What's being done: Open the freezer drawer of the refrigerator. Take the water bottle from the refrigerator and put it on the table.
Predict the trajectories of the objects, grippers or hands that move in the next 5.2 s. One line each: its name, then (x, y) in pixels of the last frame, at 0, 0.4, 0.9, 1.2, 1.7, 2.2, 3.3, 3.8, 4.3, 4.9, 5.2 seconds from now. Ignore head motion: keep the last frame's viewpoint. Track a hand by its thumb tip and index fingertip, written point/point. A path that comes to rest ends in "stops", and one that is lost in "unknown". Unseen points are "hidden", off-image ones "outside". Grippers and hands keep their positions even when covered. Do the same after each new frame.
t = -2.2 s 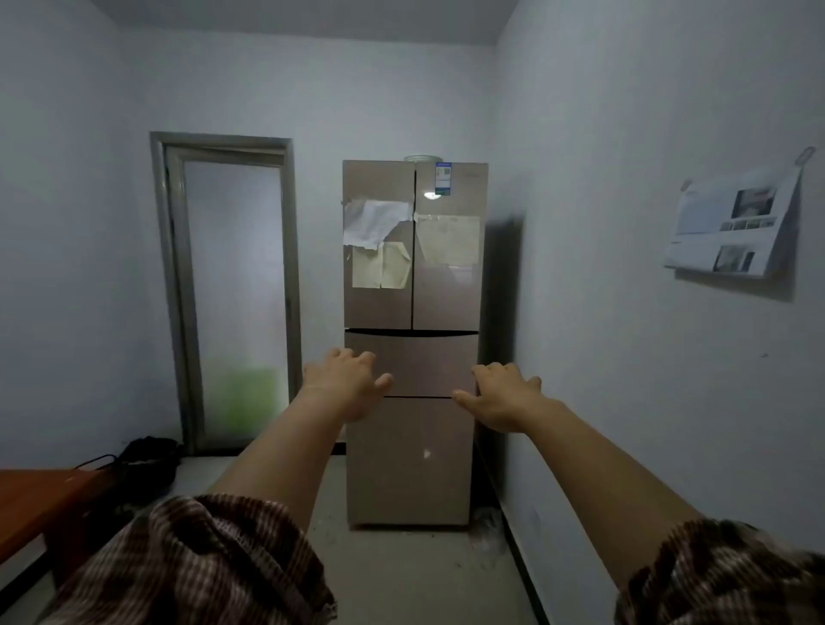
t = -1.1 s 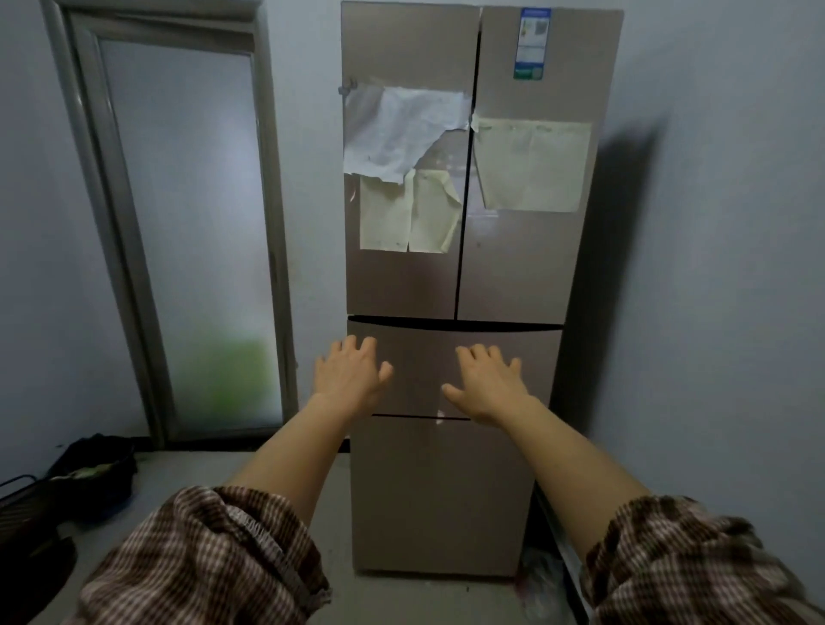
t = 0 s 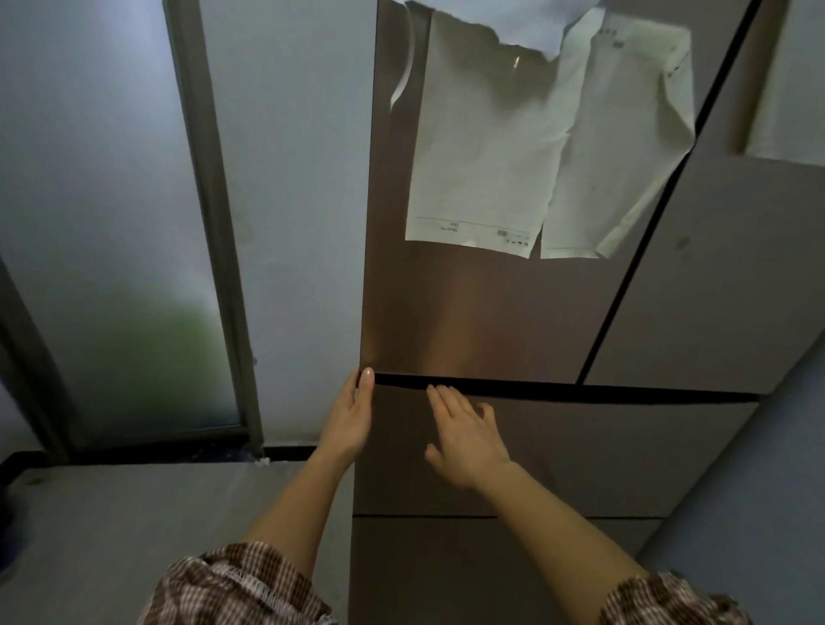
brown freezer door with white lining: (535, 454) (541, 487) (622, 604) outside outside outside (795, 532) stops
clear plastic freezer drawer: hidden hidden (517, 434) (517, 434) (517, 434) (517, 434) (513, 422) (506, 422) (528, 450) (555, 493) (555, 490)
left hand: (369, 365)/(365, 366) (369, 409)/(362, 443) outside/(589, 621) outside outside outside (482, 416)/(491, 425) (459, 386)/(473, 395) (461, 428)/(485, 440) (478, 493)/(497, 512) (490, 499)/(509, 528)
right hand: (429, 441)/(431, 379) (439, 445)/(439, 417) (682, 619)/outside outside outside outside (534, 425)/(537, 433) (541, 393)/(534, 393) (557, 435)/(550, 435) (590, 507)/(586, 509) (590, 507)/(582, 530)

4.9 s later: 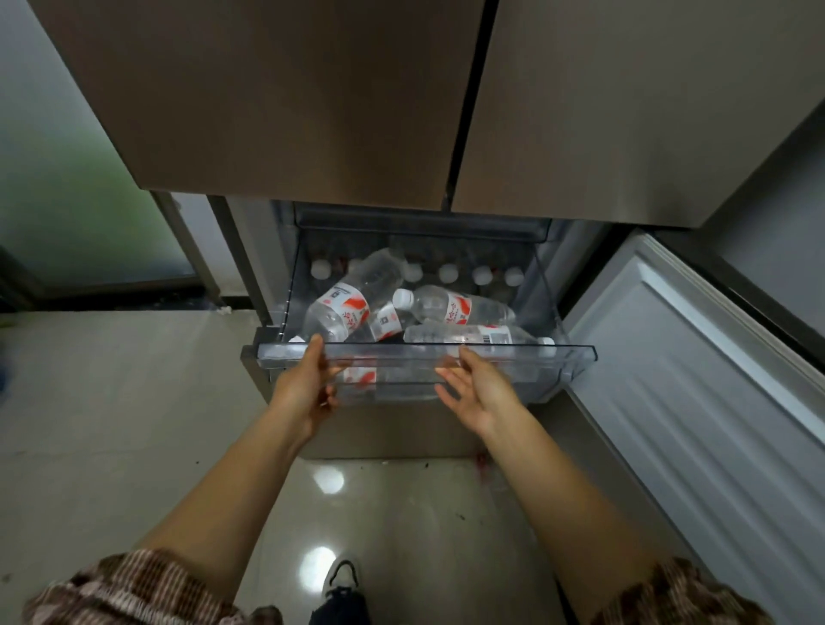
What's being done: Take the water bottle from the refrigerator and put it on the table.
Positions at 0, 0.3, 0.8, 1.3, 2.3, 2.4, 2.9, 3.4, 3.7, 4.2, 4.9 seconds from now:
water bottle with red and white label: (355, 298) (355, 298) (360, 287) (351, 278) outside outside hidden hidden hidden hidden hidden
water bottle with red and white label: (456, 308) (456, 308) (459, 305) (452, 300) (81, 374) outside hidden hidden hidden hidden hidden
left hand: (322, 336)/(341, 355) (331, 342)/(354, 370) (345, 331)/(316, 299) (330, 298)/(307, 270) outside outside unknown
right hand: (453, 351)/(448, 353) (452, 351)/(442, 373) (399, 306)/(405, 279) (425, 289)/(417, 271) outside outside unknown

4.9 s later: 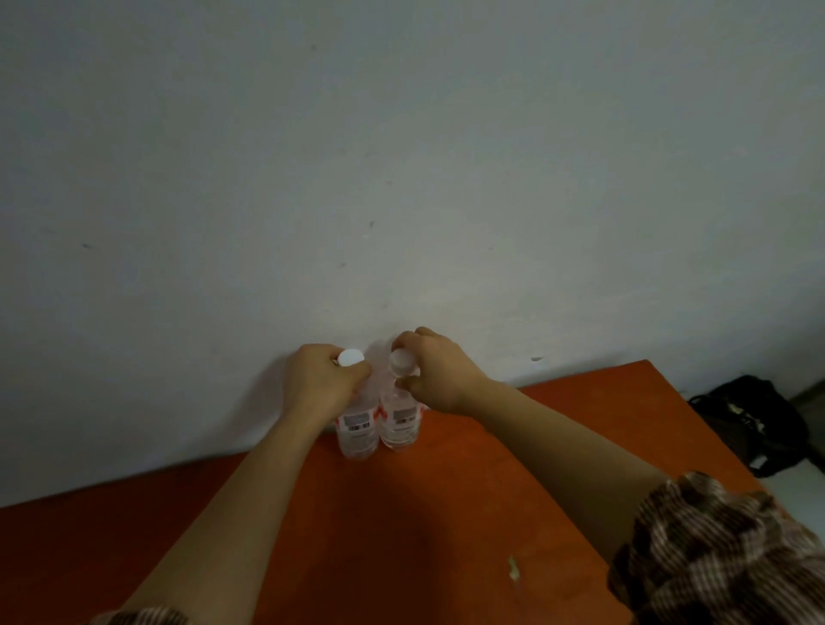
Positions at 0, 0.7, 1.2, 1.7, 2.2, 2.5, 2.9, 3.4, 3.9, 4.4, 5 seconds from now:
left hand: (368, 367)/(361, 370) (442, 408)/(437, 376) outside unknown
right hand: (397, 378)/(394, 346) (503, 438)/(506, 390) outside unknown

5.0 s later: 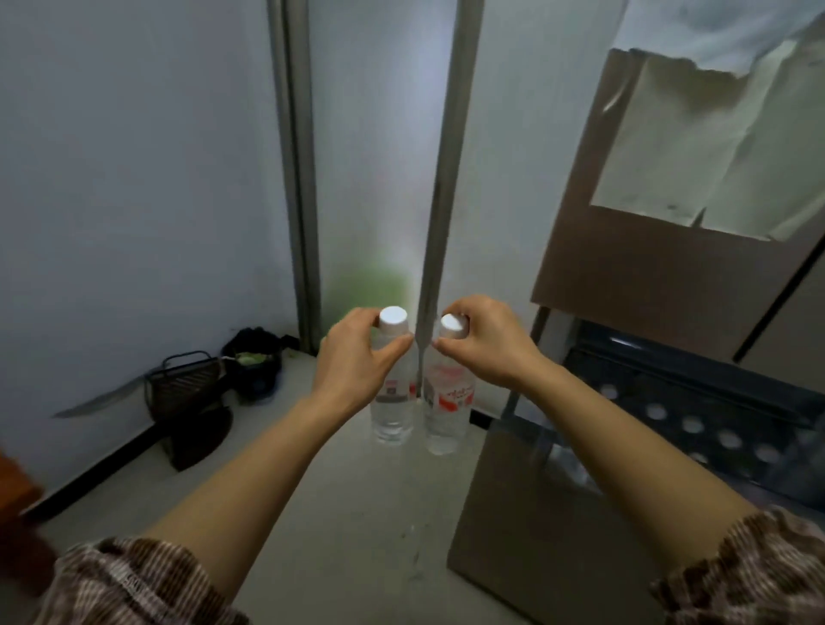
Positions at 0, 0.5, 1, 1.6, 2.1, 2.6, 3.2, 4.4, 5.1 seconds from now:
water bottle with red and white label: (393, 381) (26, 459) outside outside outside outside outside stops
water bottle with red and white label: (447, 389) (99, 431) outside outside outside outside stops
left hand: (409, 332)/(390, 322) (5, 396)/outside outside outside outside outside outside (231, 469)/(250, 428) (579, 427)/(583, 405)
right hand: (437, 335)/(445, 333) (42, 389)/(69, 380) outside outside outside outside outside (264, 505)/(310, 477) (612, 457)/(640, 448)

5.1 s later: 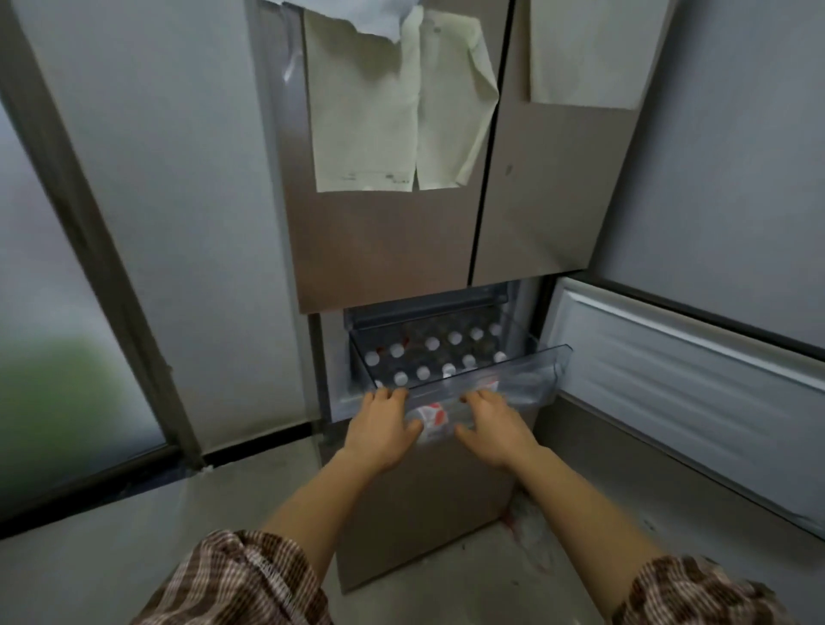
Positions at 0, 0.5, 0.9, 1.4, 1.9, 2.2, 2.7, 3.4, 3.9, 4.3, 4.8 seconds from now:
water bottle with red and white label: (434, 416) (434, 416) (434, 416) (434, 413) (448, 366) (460, 358) (446, 339) outside hidden hidden hidden
water bottle with red and white label: (485, 388) (485, 388) (477, 380) (476, 383) (488, 359) (500, 346) (488, 324) outside hidden hidden hidden
left hand: (417, 415)/(404, 391) (429, 378)/(414, 364) (407, 416)/(407, 408) (396, 420)/(393, 424) (425, 369)/(422, 370) (449, 349)/(438, 351) (447, 324)/(432, 314) (140, 602)/outside unknown
right hand: (454, 421)/(462, 396) (456, 352)/(454, 346) (446, 373)/(443, 371) (447, 375)/(441, 372) (457, 343)/(453, 341) (473, 333)/(470, 328) (457, 311)/(458, 301) (165, 557)/(190, 501) unknown

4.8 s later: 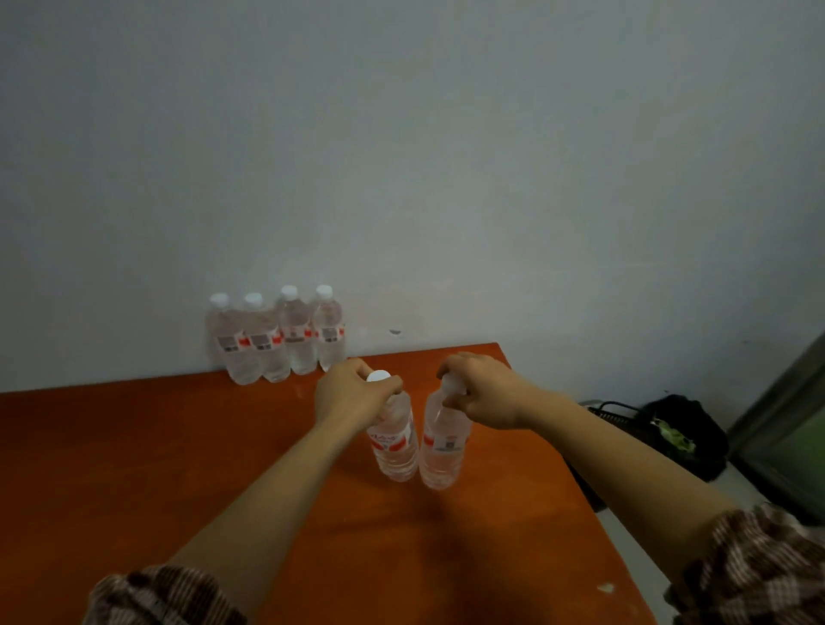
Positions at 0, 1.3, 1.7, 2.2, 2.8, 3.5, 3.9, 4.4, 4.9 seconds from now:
water bottle with red and white label: (392, 429) (361, 332) (360, 332) (373, 330) (373, 330) hidden hidden hidden hidden
water bottle with red and white label: (445, 434) (379, 309) (379, 307) (376, 304) hidden hidden hidden hidden hidden
left hand: (402, 379)/(382, 384) (363, 290)/(352, 297) (363, 283)/(347, 292) (363, 282)/(355, 280) (589, 421)/(576, 406) unknown
right hand: (442, 396)/(437, 370) (385, 295)/(383, 281) (381, 294)/(383, 279) (398, 307)/(412, 287) (631, 456)/(657, 428) unknown

